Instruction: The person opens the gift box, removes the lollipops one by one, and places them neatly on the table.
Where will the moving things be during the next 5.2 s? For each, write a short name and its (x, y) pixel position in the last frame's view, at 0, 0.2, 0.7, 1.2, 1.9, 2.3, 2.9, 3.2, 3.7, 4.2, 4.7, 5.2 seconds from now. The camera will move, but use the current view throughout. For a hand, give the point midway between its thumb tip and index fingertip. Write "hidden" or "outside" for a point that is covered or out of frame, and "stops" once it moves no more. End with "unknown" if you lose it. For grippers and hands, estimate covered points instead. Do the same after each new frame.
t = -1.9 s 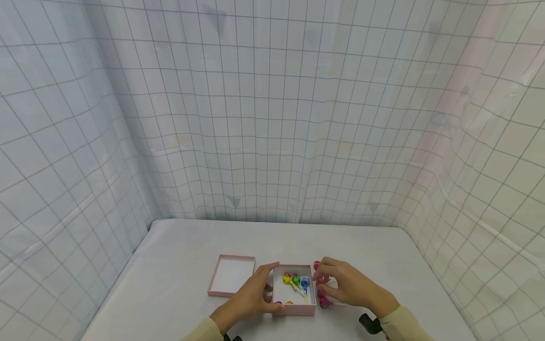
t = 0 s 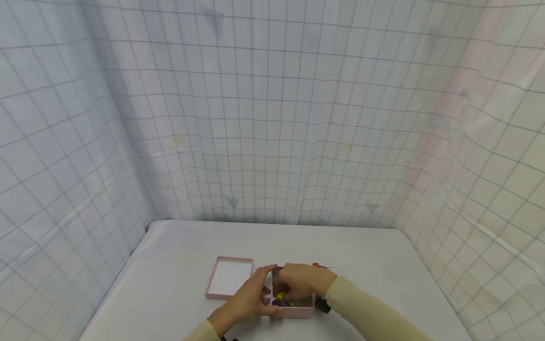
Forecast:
yellow lollipop: (280, 296) (281, 294) (282, 286) (286, 283) (307, 268) (318, 264) (333, 260) (338, 261) (342, 263) (341, 266) stops
right hand: (270, 299) (270, 296) (272, 287) (279, 281) (296, 269) (307, 266) (322, 261) (326, 262) (330, 264) (329, 267) (329, 267) (325, 265)

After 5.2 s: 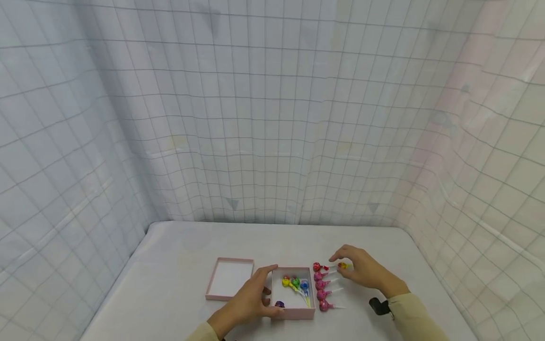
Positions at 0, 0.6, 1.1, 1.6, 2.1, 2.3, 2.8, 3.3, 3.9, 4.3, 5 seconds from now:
purple lollipop: (279, 304) (279, 304) (279, 304) (279, 304) (280, 300) (280, 298) (281, 294) (282, 286) (290, 285) (298, 281) (317, 272)
right hand: (325, 265) (302, 277) (283, 292) (272, 303) (273, 308) (273, 307) (273, 297) (272, 289) (278, 290) (285, 284) (304, 275)

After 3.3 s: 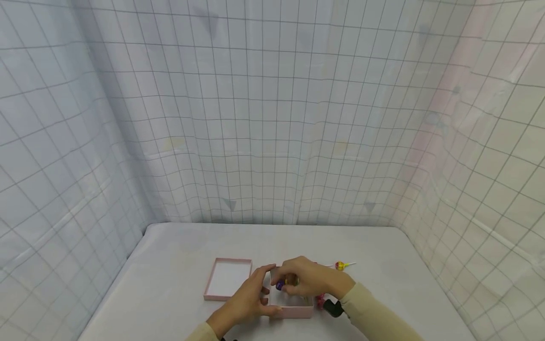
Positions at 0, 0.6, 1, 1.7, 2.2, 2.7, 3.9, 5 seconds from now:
purple lollipop: (280, 285) (287, 284) (296, 280) (315, 271) (323, 268) (331, 268) (342, 273) (340, 273)
right hand: (270, 288) (276, 288) (283, 283) (301, 274) (310, 271) (318, 268) (331, 274) (331, 272)

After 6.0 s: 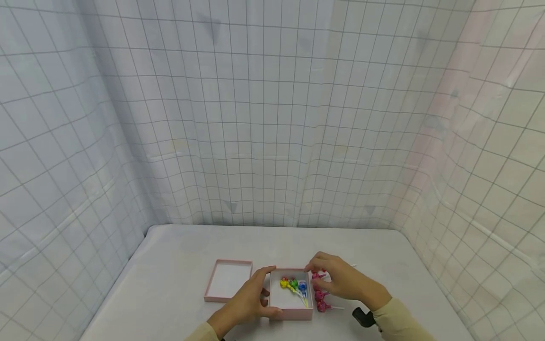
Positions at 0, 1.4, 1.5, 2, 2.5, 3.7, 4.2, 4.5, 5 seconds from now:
yellow and red lollipop: (284, 282) (283, 289) (283, 289) (283, 293) (284, 291) (287, 284) (294, 280) (299, 279) (307, 276)
right hand: (300, 278) (271, 292) (272, 292) (272, 297) (272, 294) (275, 289) (280, 285) (284, 281) (294, 278)

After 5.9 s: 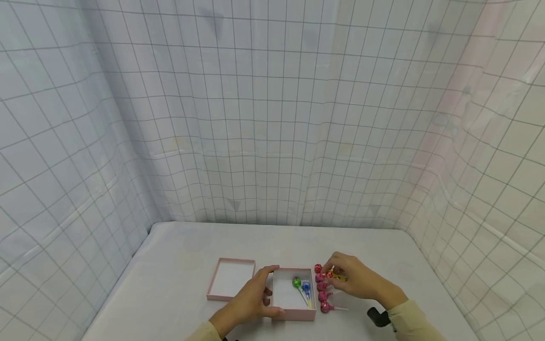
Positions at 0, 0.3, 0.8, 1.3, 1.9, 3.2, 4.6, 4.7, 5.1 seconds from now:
yellow and red lollipop: (330, 275) (337, 274) (346, 275) (350, 279) (349, 282) hidden hidden hidden hidden
green lollipop: (296, 282) (296, 282) (296, 282) (296, 282) (296, 282) (296, 282) (291, 285) (290, 288) (286, 290)
right hand: (317, 277) (324, 276) (333, 277) (338, 281) (337, 284) (327, 281) (276, 293) stops

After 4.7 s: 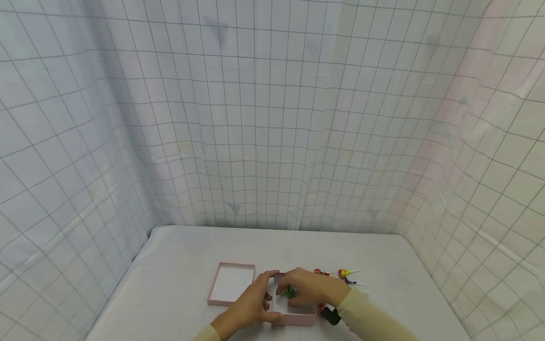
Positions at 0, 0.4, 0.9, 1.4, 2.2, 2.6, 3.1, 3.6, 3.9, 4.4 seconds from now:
green lollipop: (290, 293) (287, 295) (287, 296) (292, 293) (293, 289) (292, 288) (293, 284) (304, 282) (312, 281) (323, 280)
right hand: (275, 299) (275, 299) (276, 303) (280, 303) (276, 295) (275, 294) (278, 289) (290, 286) (299, 284) (311, 283)

